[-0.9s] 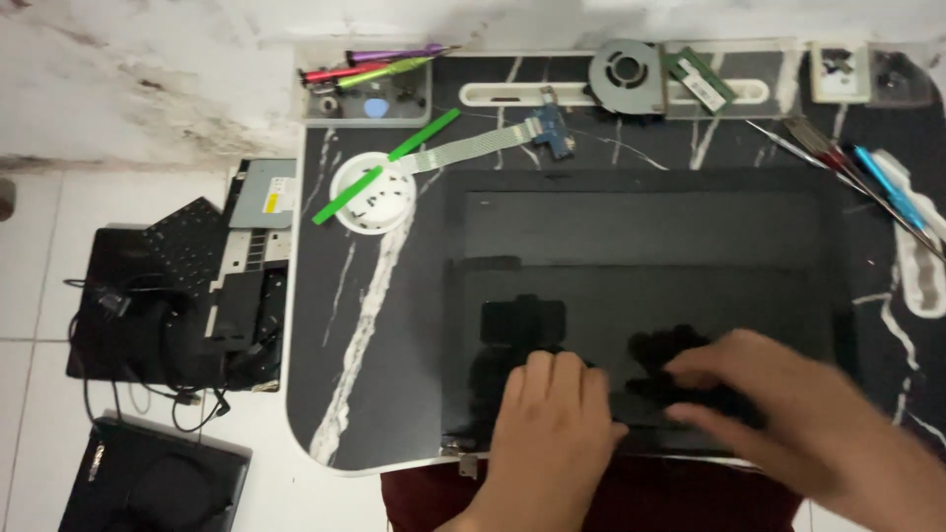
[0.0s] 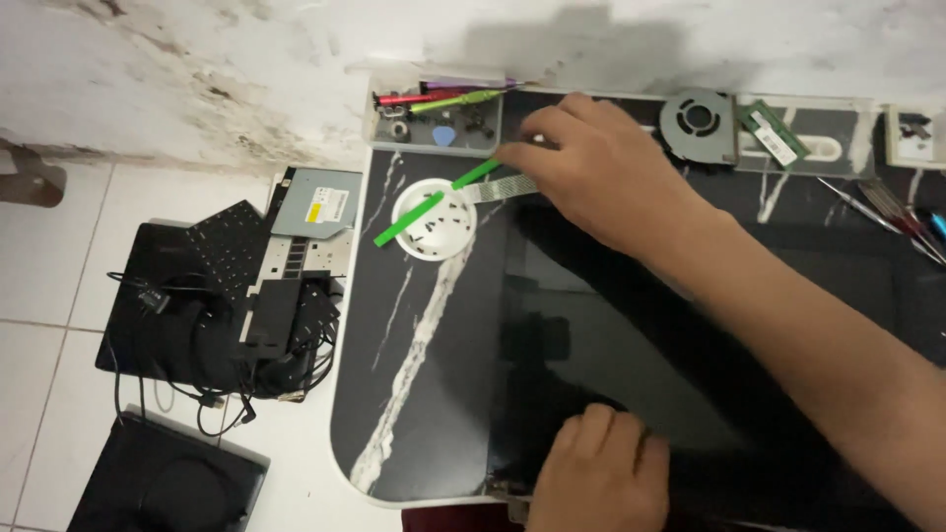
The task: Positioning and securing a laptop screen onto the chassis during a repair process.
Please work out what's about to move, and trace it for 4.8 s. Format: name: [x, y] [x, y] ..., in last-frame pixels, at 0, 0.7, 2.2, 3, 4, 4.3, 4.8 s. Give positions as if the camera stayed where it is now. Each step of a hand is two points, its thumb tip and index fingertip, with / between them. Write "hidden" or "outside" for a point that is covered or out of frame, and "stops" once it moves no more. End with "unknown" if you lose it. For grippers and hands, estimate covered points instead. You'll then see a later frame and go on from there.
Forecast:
small blue plastic pry pick: [443, 134] [437, 133] [652, 330] [561, 408] [534, 402] stops
left hand: [645, 441]/[647, 453] [666, 436]/[653, 465] [656, 456]/[655, 452] [516, 421]/[498, 388] [508, 425]/[506, 386] [522, 415]/[504, 382] [517, 417]/[506, 380]
right hand: [538, 158]/[505, 153] [457, 125]/[445, 130] [656, 348]/[659, 324] [565, 418]/[560, 403] [532, 404]/[531, 389] [532, 405]/[525, 394] [537, 422]/[528, 384]

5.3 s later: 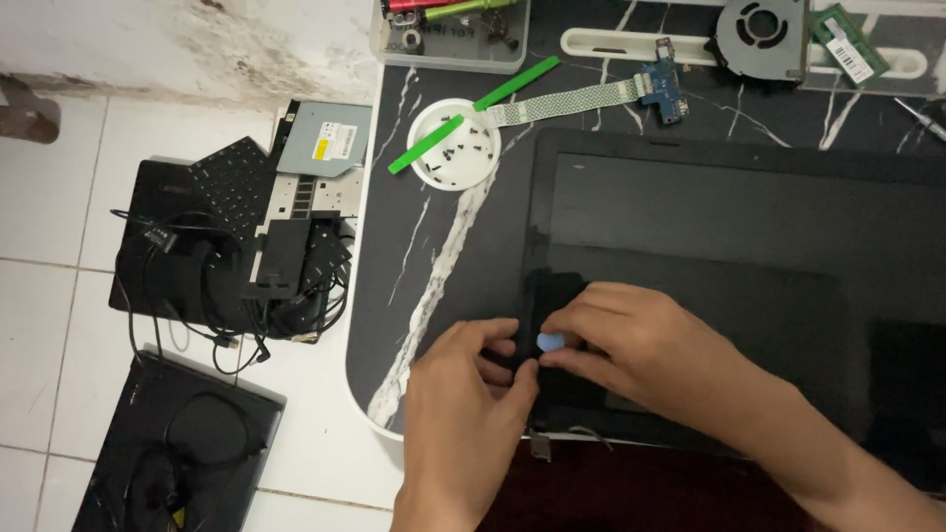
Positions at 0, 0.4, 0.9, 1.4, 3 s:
small blue plastic pry pick: [550, 341] [552, 327] [557, 269] [565, 206] [577, 160]
right hand: [549, 369]/[545, 338] [549, 348]/[549, 325] [556, 290]/[559, 268] [561, 225]/[562, 199] [576, 163]/[580, 153]

